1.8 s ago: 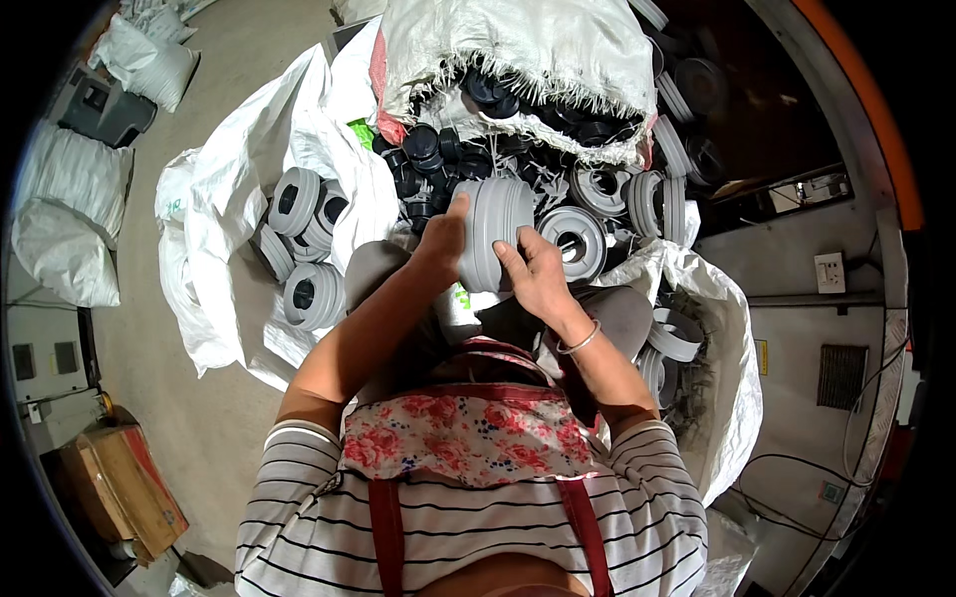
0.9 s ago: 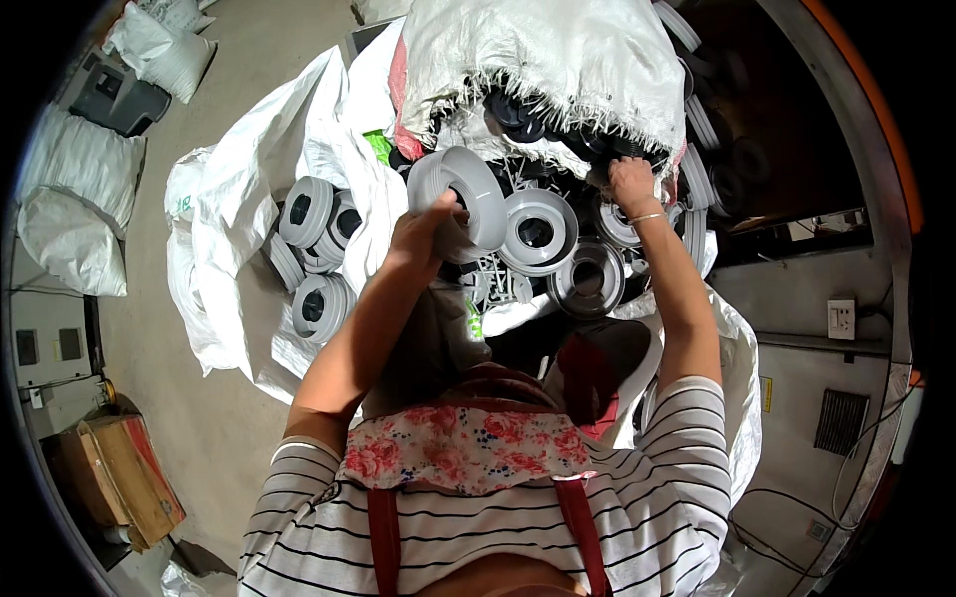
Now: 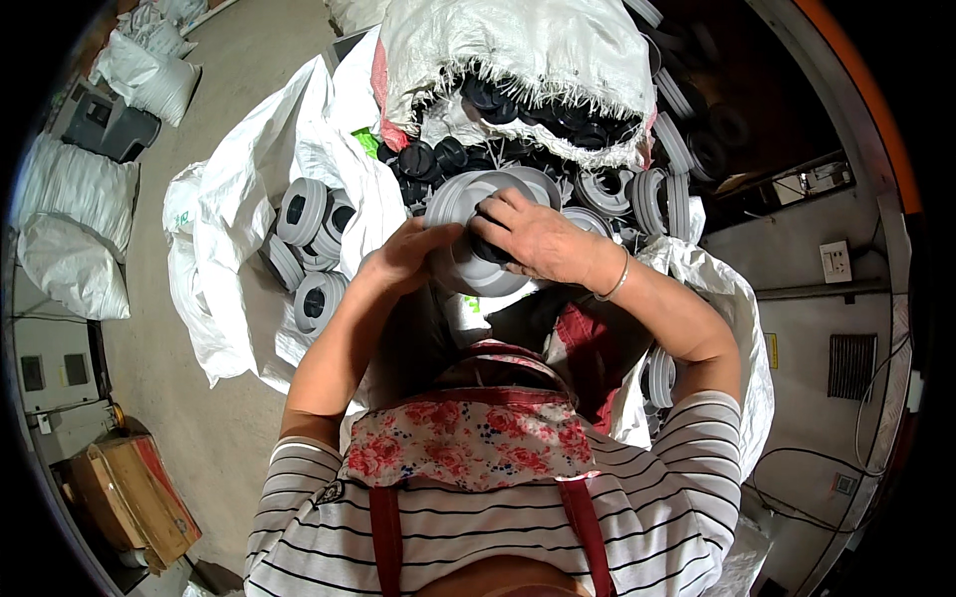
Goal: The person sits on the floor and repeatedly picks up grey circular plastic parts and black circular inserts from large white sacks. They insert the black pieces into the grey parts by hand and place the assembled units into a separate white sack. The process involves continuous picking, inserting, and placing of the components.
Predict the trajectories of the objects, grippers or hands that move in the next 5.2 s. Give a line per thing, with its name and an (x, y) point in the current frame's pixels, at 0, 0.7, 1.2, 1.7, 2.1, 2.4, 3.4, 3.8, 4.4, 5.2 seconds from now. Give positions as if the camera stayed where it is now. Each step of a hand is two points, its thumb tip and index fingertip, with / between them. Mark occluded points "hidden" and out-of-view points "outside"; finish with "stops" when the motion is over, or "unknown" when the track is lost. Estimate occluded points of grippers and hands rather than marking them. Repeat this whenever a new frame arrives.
grey plastic ring: (478, 234) (448, 215) (273, 217) stops
grey plastic ring: (535, 190) (535, 190) (513, 199) (484, 191) (482, 202) (473, 207) (459, 234) (443, 242) (431, 225) (430, 269)
black round cap: (490, 239) (470, 225) (269, 221) stops
black round cap: hidden hidden hidden hidden (533, 150) (486, 204) (481, 246) (446, 253) (454, 231) (444, 269)
left hand: (453, 224)/(463, 238) (461, 267)/(452, 243) (444, 197)/(437, 187) (462, 209)/(468, 204) (477, 222)/(476, 217) (467, 207)/(473, 211) (464, 259)/(465, 265) (438, 253)/(448, 238) (448, 268)/(430, 237) (416, 271)/(428, 249)
right hand: (513, 261)/(474, 222) (459, 244)/(473, 220) (552, 198)/(550, 196) (554, 183)/(554, 173) (535, 174)/(544, 162) (493, 191)/(498, 188) (495, 260)/(472, 209) (493, 264)/(456, 228) (443, 239)/(461, 245) (469, 272)/(431, 262)

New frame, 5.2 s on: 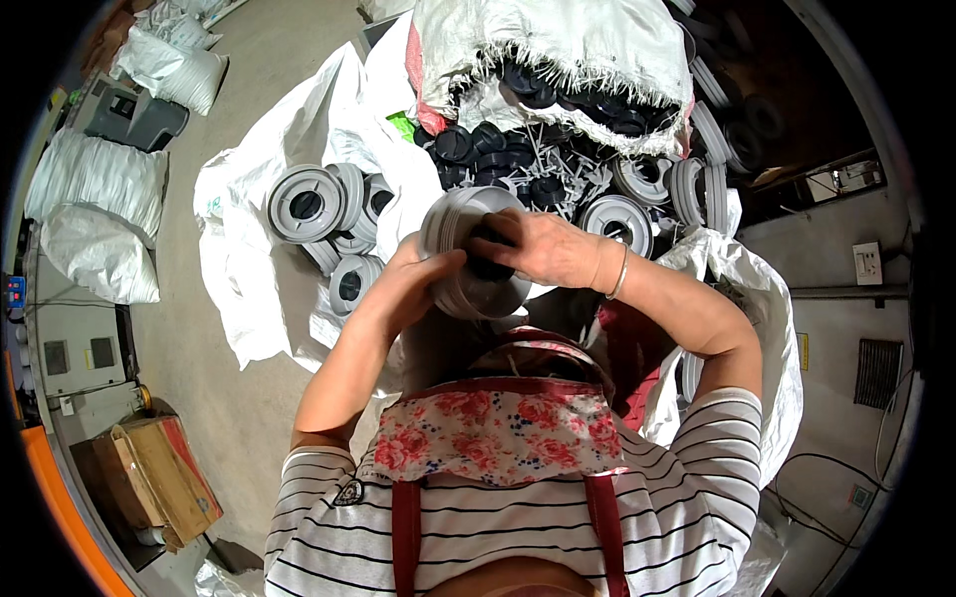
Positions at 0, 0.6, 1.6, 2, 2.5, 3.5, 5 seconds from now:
grey plastic ring: (474, 251) (460, 221) (280, 211) (310, 210) stops
grey plastic ring: (615, 228) (615, 228) (615, 228) (608, 227) (612, 229) (617, 231) (502, 200)
black round cap: (491, 249) (487, 228) hidden hidden (310, 210) stops
left hand: (459, 252)/(470, 231) (475, 266)/(466, 227) (337, 255)/(305, 206) (382, 420)/(593, 426) (486, 435)/(674, 434) (528, 450)/(665, 439) (463, 189)/(486, 188)
right hand: (511, 256)/(473, 244) (481, 233)/(493, 240) (476, 217)/(481, 236) (582, 245)/(605, 246) (582, 242)/(607, 241) (594, 262)/(608, 224) (547, 245)/(529, 217)

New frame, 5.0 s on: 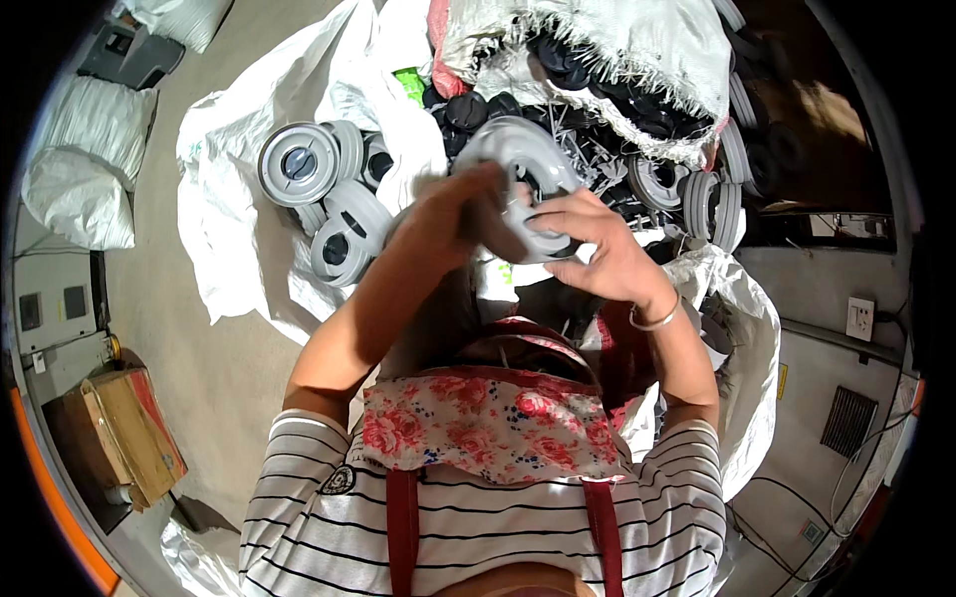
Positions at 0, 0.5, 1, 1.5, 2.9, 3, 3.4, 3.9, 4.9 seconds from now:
grey plastic ring: (518, 187) (442, 202) (376, 139) (395, 173) (356, 219) (356, 219) (356, 219) (356, 219) hidden
black round cap: hidden hidden (527, 142) (414, 173) (350, 222) (350, 222) hidden hidden hidden
large open white sack: (296, 172) (296, 172) (296, 172) (296, 172) (296, 172) (263, 185) (267, 180) (176, 185) (391, 11)
left hand: (481, 171)/(504, 172) (413, 209)/(393, 160) (393, 175)/(382, 150) (368, 200)/(383, 165) (305, 217)/(245, 176) (277, 230)/(216, 208) (183, 237)/(179, 247) (29, 296)/(36, 300) (380, 131)/(364, 88)
right hand: (561, 245)/(548, 212) (565, 182)/(562, 174) (544, 129)/(542, 123) (413, 214)/(403, 133) (390, 150)/(429, 138) (389, 163)/(430, 151) (352, 120)/(356, 120) outside (712, 205)/(740, 199)

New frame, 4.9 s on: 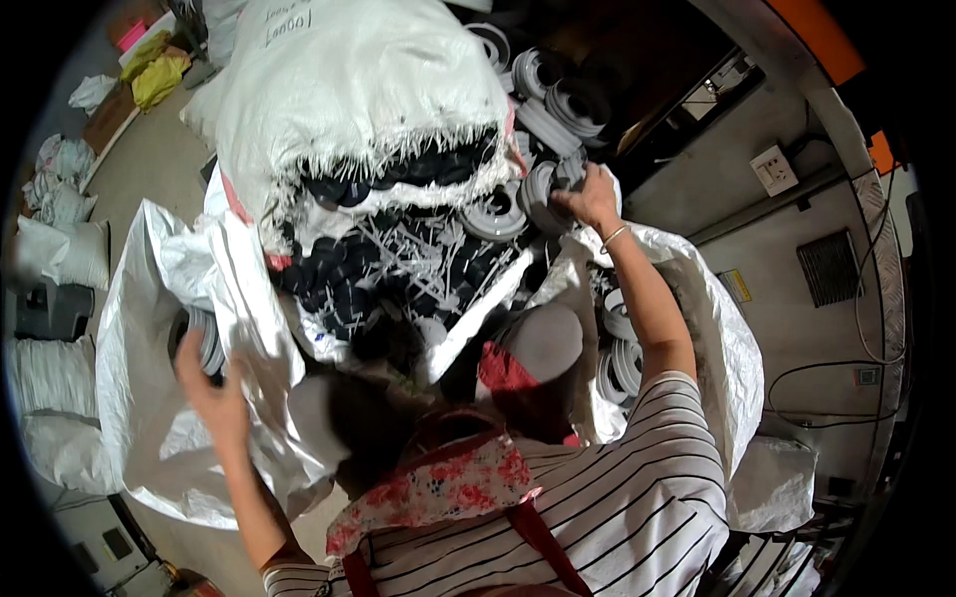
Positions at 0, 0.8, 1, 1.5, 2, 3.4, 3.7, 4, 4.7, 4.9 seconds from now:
grey plastic ring: (550, 197) (443, 195) (441, 188) (441, 188) (441, 188) hidden hidden hidden hidden hidden
grey plastic ring: hidden (580, 99) (580, 99) (554, 122) (501, 210) hidden hidden hidden hidden hidden
grey plastic ring: hidden (550, 125) (550, 125) (527, 168) hidden hidden hidden hidden hidden hidden
grey plastic ring: hidden (485, 44) (485, 44) (485, 44) (485, 44) (485, 44) (485, 44) (508, 69) (345, 264) (345, 264)
left hand: (228, 360)/(199, 335) (331, 133)/(345, 83) (323, 129)/(335, 79) (322, 133)/(331, 84) (323, 131)/(333, 82) (335, 132)/(332, 83) (334, 138)/(328, 87) (341, 136)/(332, 86) (328, 134)/(333, 87) (330, 135)/(333, 87)
right hand: (551, 198)/(577, 168) (457, 276)/(441, 224) (476, 191)/(475, 155) (536, 170)/(553, 150) (490, 180)/(489, 160) (490, 122)/(492, 117) (493, 75)/(523, 89) (514, 113)/(515, 116) (466, 191)/(471, 181) (590, 157)/(618, 149)

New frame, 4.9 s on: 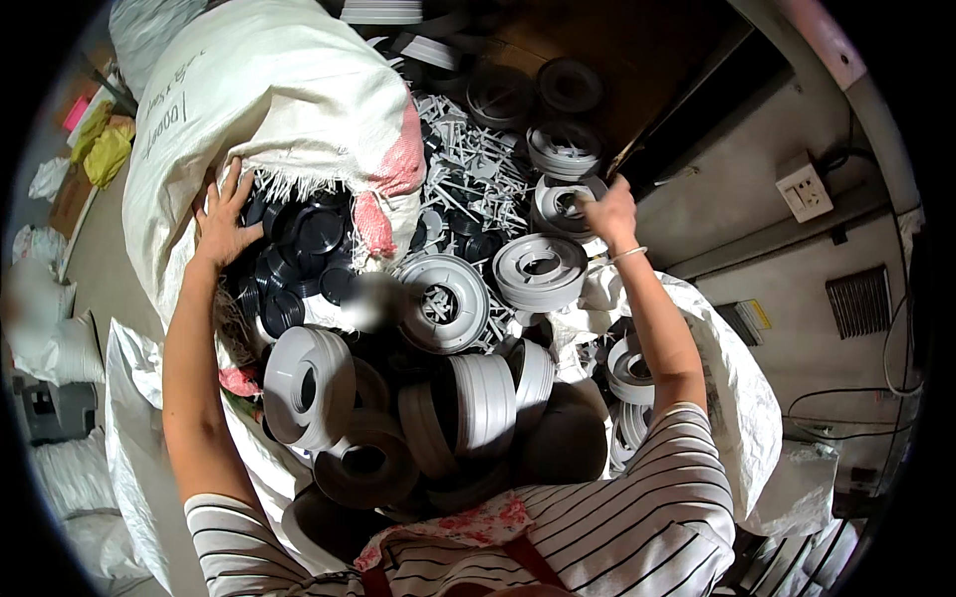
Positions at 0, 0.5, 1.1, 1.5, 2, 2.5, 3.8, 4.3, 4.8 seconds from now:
grey plastic ring: (568, 206) (455, 204) (304, 399) (247, 420) (184, 545) (240, 446) (243, 439) (219, 456) (219, 456)
grey plastic ring: hidden hidden hidden (331, 385) (331, 385) (331, 385) (331, 385) (329, 388) (254, 412)
black round cap: hidden hidden hidden (385, 226) (375, 225) (257, 406) (262, 419) (217, 459) (217, 459)
black round cap: hidden hidden hidden hidden hidden hidden hidden (294, 319) (279, 397)
left hand: (262, 231)/(251, 172) (271, 251)/(266, 188) (256, 434)/(285, 413) (197, 471)/(217, 439) (178, 544)/(182, 548) (213, 530)/(215, 501) (257, 547)/(217, 526) (287, 383)/(316, 389) (243, 437)/(248, 404)
right hand: (578, 196)/(611, 177) (500, 201)/(505, 154) (366, 348)/(343, 298) (367, 269)/(375, 236) (337, 274)/(348, 250) (243, 518)/(222, 500) (231, 513)/(275, 511) (297, 308)/(316, 285) (281, 373)/(286, 347)

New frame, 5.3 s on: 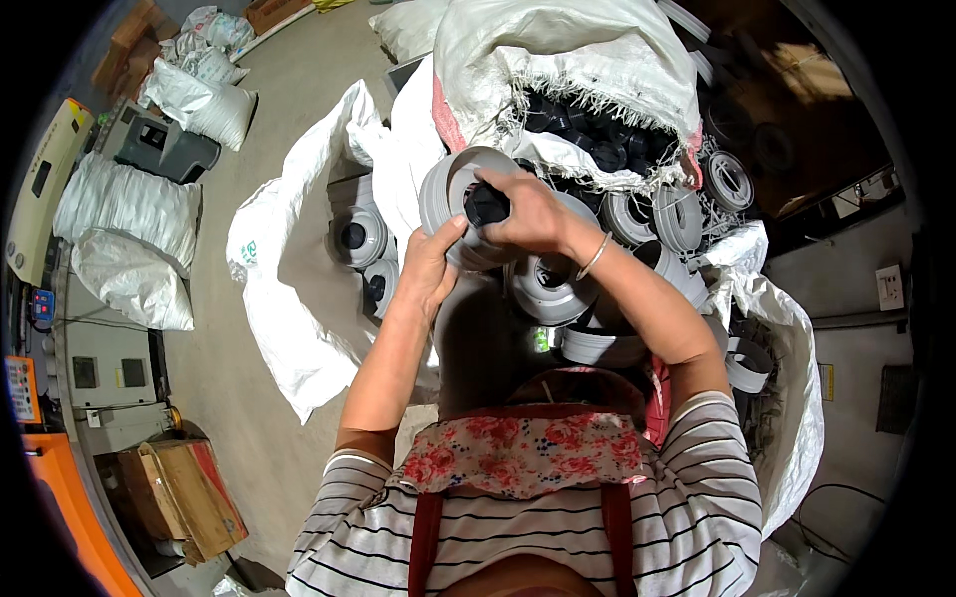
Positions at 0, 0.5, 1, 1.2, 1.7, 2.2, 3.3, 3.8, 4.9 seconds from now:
grey plastic ring: (469, 206) (440, 222) (413, 229) (402, 237) (400, 245) (381, 240) (347, 265) hidden hidden
black round cap: (487, 204) (455, 226) (424, 228) (416, 238) (409, 241) (394, 234) (345, 266) hidden hidden
large open white sack: (329, 254) (329, 254) (329, 254) (329, 254) (329, 254) (329, 254) (324, 260) (302, 227) (323, 229)
left hand: (459, 218)/(466, 204) (414, 225)/(433, 215) (400, 248)/(405, 235) (388, 251)/(395, 238) (371, 252)/(387, 239) (378, 266)/(378, 249) (236, 278)/(224, 281) (167, 339)/(168, 349) (359, 393)/(380, 396)
right hand: (486, 229)/(482, 184) (475, 238)/(433, 208) (434, 251)/(402, 208) (422, 258)/(395, 222) (407, 258)/(393, 229) (404, 265)/(415, 258) (399, 203)/(408, 201) (461, 71)/(474, 61) (575, 248)/(579, 209)

